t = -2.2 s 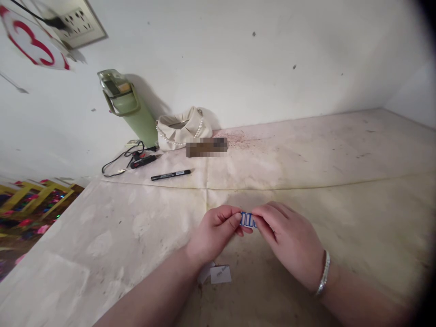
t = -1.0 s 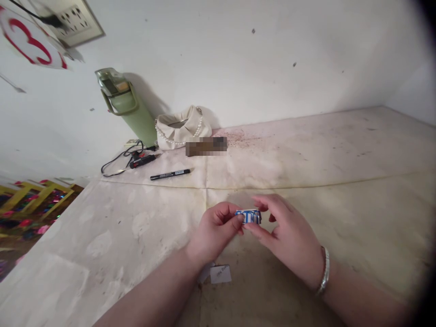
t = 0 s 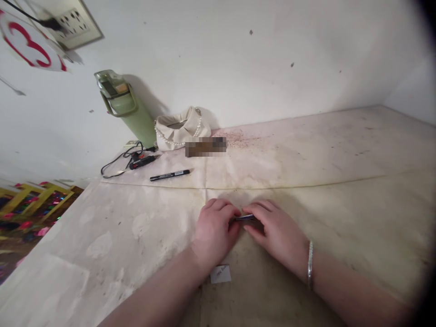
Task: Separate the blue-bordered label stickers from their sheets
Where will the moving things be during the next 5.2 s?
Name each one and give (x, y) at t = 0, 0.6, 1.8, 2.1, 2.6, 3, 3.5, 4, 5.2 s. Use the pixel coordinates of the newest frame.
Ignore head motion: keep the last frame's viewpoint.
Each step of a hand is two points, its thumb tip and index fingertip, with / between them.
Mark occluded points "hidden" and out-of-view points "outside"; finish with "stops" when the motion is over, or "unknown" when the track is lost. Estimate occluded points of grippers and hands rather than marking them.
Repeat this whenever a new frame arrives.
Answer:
stack of blue-bordered label stickers: (245, 218) (244, 217) (242, 214) (241, 214) (241, 214) (243, 215) (233, 201) stops
small white-backed label sheet with a mark: (221, 274) (221, 274) (221, 274) (221, 274) (221, 274) (221, 274) (221, 274) (220, 274) (252, 210)
left hand: (235, 222)/(241, 219) (235, 219)/(241, 218) (232, 218)/(238, 216) (232, 220)/(238, 216) (233, 219)/(238, 215) (234, 218)/(240, 216) (230, 204)/(231, 203) stops
right hand: (249, 223)/(242, 214) (250, 220)/(246, 219) (247, 229)/(248, 202) (247, 226)/(244, 198) (246, 224)/(242, 203) (250, 216)/(245, 218) (248, 231)/(244, 230) (226, 276)/(222, 271) (252, 214)/(254, 198)

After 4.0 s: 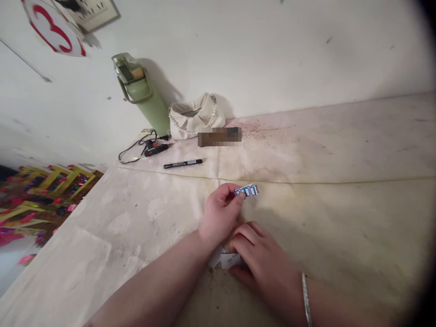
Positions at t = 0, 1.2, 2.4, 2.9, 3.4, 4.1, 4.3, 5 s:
stack of blue-bordered label stickers: (247, 192) (247, 193) (247, 193) (253, 200) (254, 202) (256, 205) stops
small white-backed label sheet with a mark: (230, 261) (268, 202) (266, 212) (261, 211) (264, 209) stops
left hand: (243, 194)/(244, 193) (244, 196)/(244, 196) (245, 197)/(246, 196) (250, 202)/(251, 204) (252, 208)/(256, 205) (256, 206)/(264, 208) (254, 205)/(265, 207) (257, 211)/(262, 209)
right hand: (236, 263)/(233, 258) (267, 206)/(270, 190) (261, 211)/(260, 212) (262, 210)/(256, 208) (262, 208)/(260, 210) stops

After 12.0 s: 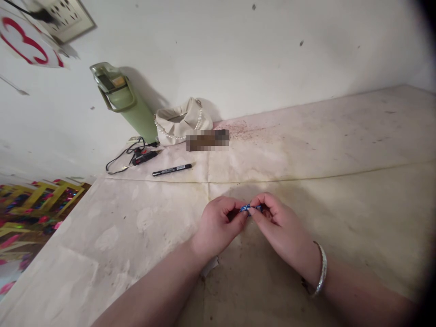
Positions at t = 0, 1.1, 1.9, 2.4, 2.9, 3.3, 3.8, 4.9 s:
right hand: (252, 209)/(251, 211) (252, 208)/(251, 208) (255, 206)/(249, 201) stops

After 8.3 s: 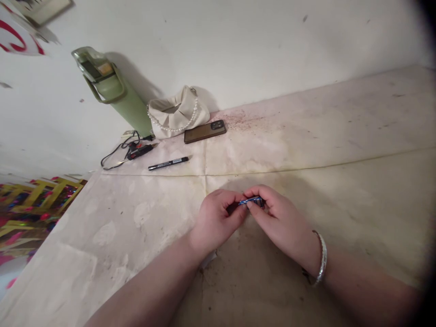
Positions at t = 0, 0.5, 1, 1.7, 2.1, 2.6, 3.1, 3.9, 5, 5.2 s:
stack of blue-bordered label stickers: (249, 200) (249, 201) (250, 201) (250, 201) (250, 201) (250, 201) (249, 199) (218, 175) (210, 171) (210, 172)
small white-backed label sheet: (209, 257) (209, 257) (209, 257) (209, 257) (209, 257) (209, 257) (209, 257) (209, 257) (208, 264) (209, 267)
left hand: (245, 206)/(251, 207) (245, 206)/(251, 207) (246, 207)/(251, 207) (246, 207)/(250, 207) (247, 207)/(250, 207) (246, 207)/(250, 207) (244, 205)/(250, 203) (212, 180)/(213, 181) (205, 175)/(206, 178) (207, 176)/(207, 178)
right hand: (249, 202)/(243, 196) (249, 203)/(243, 197) (249, 203)/(242, 196) (250, 203)/(243, 197) (249, 204)/(243, 197) (249, 203)/(243, 196) (249, 203)/(243, 195) (218, 265)/(202, 238) (213, 280)/(206, 264) (212, 279)/(211, 267)

